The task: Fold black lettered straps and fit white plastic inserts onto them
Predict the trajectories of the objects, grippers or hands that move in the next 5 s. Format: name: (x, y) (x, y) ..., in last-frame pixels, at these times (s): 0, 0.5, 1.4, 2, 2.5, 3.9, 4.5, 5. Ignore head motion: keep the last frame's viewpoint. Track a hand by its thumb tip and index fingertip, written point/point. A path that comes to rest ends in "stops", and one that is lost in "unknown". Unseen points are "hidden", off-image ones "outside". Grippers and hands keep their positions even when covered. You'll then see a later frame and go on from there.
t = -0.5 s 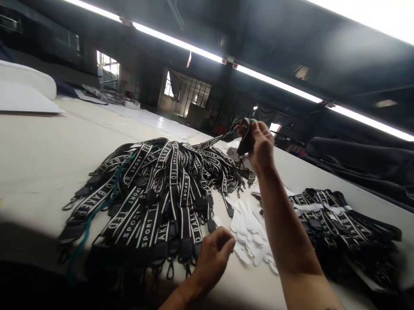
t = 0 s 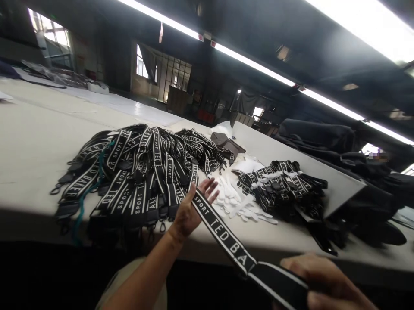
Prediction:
black lettered strap: (210, 220) (218, 215) (236, 247) outside (251, 269) (247, 228) (225, 217) (241, 229)
left hand: (193, 180)/(210, 179) (219, 169)/(225, 168) (259, 219)/(257, 205) outside (277, 251)/(296, 248) (262, 199)/(262, 188) (229, 177)/(226, 174) (256, 201)/(266, 198)
right hand: (307, 284)/(281, 270) outside/(250, 296) (278, 309)/(258, 284) (251, 266)/(241, 258) (274, 275)/(256, 260) (251, 283)/(238, 280) (242, 281)/(231, 271) (239, 274)/(224, 265)

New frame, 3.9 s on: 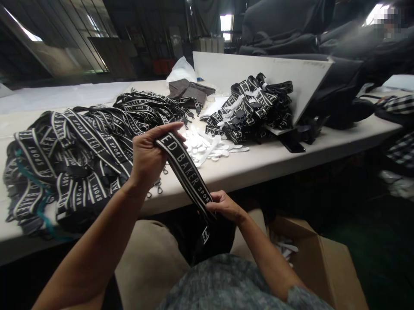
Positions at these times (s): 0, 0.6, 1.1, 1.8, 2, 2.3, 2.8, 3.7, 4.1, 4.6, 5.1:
black lettered strap: (186, 172) (171, 170) (184, 175) (199, 177) (222, 195) (224, 196) (219, 188) (207, 183) (213, 179) (198, 162) (175, 154)
left hand: (183, 139)/(182, 126) (156, 131)/(151, 128) (179, 144)/(187, 135) (206, 166)/(204, 149) (226, 229)/(243, 235) (216, 239)/(223, 242) (225, 199)/(221, 181) (206, 185)/(210, 185) (210, 191)/(214, 184) (193, 168)/(199, 165) (174, 159)/(180, 155)
right hand: (205, 209)/(203, 209) (204, 209)/(201, 204) (199, 206)/(192, 203) (206, 191)/(206, 188) (220, 179)/(221, 178) (231, 179)/(232, 171) (219, 178)/(223, 168) (218, 183)/(212, 167) (217, 167)/(218, 164) (212, 148)/(207, 151) (204, 137)/(210, 141)

